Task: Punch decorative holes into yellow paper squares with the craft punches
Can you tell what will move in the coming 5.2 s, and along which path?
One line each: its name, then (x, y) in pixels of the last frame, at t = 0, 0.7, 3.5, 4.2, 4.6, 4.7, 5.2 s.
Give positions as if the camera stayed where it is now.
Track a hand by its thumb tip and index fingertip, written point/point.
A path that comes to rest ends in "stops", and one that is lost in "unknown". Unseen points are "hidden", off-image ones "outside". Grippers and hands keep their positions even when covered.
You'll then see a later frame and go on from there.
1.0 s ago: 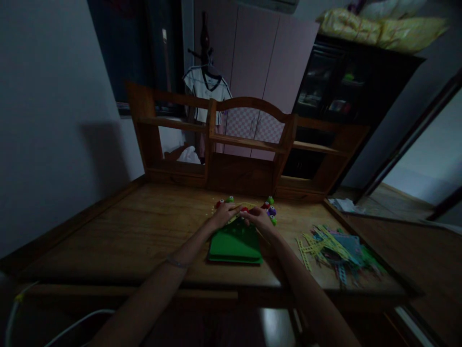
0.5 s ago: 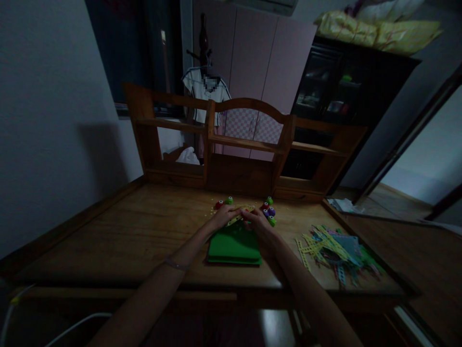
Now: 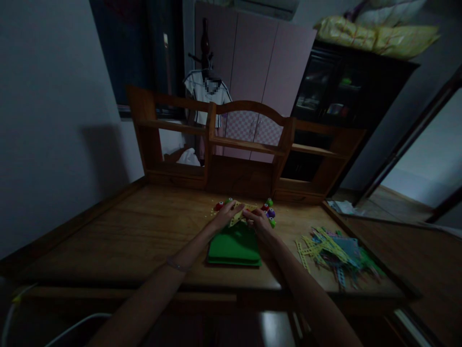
yellow paper square with punched holes: (237, 213) (242, 210) (181, 317) (242, 204) (247, 201) (247, 203) (247, 198)
left hand: (243, 206)/(244, 209) (249, 217)/(251, 210) (172, 276)/(189, 258) (250, 197)/(247, 186) (249, 195)/(250, 189) (249, 196)/(251, 190) (249, 202)/(249, 190)
right hand: (245, 212)/(245, 214) (244, 215)/(245, 214) (328, 233)/(307, 210) (253, 196)/(254, 184) (247, 208)/(254, 189) (246, 209)/(253, 189) (249, 207)/(249, 199)

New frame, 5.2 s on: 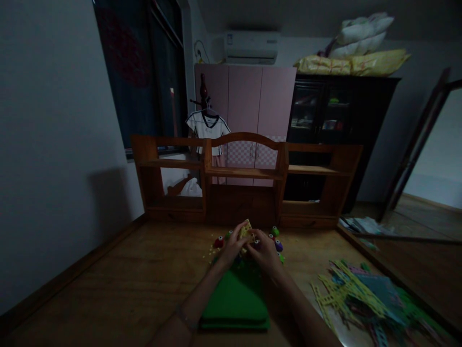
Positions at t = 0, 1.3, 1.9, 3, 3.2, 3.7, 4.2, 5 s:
yellow paper square with punched holes: (246, 232) (246, 236) (246, 238) (247, 242) (250, 245) (250, 246) (254, 243) (252, 233)
left hand: (249, 236)/(248, 222) (247, 235)/(246, 232) unknown
right hand: (248, 243)/(248, 233) (257, 233)/(255, 232) (254, 236)/(254, 242) (254, 237)/(253, 239) (255, 236)/(254, 237) (253, 238)/(254, 240) (258, 235)/(257, 236) (262, 230)/(261, 235)

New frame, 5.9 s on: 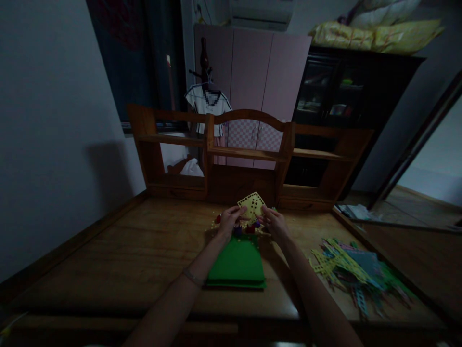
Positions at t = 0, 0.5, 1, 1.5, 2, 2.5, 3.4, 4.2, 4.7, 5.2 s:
left hand: (246, 209)/(245, 210) (252, 214)/(250, 208) (249, 212)/(249, 211) (247, 208)/(249, 209) (249, 209)/(251, 211) (248, 209)/(250, 210) (252, 218)/(247, 201) (257, 218)/(250, 200) (256, 216)/(254, 202) (250, 210)/(251, 211)

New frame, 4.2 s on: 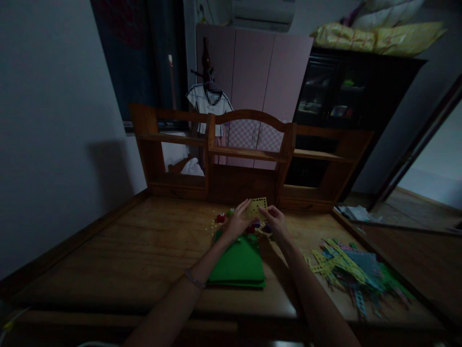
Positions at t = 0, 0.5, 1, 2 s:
yellow paper square with punched holes: (256, 208) (255, 209) (256, 210) (349, 236)
left hand: (257, 218)/(251, 200) (256, 216)/(254, 202) (250, 210)/(252, 211) (235, 205)/(238, 205)
right hand: (263, 210)/(266, 213) (261, 211)/(259, 211) (263, 209)/(261, 209) (365, 233)/(371, 220)

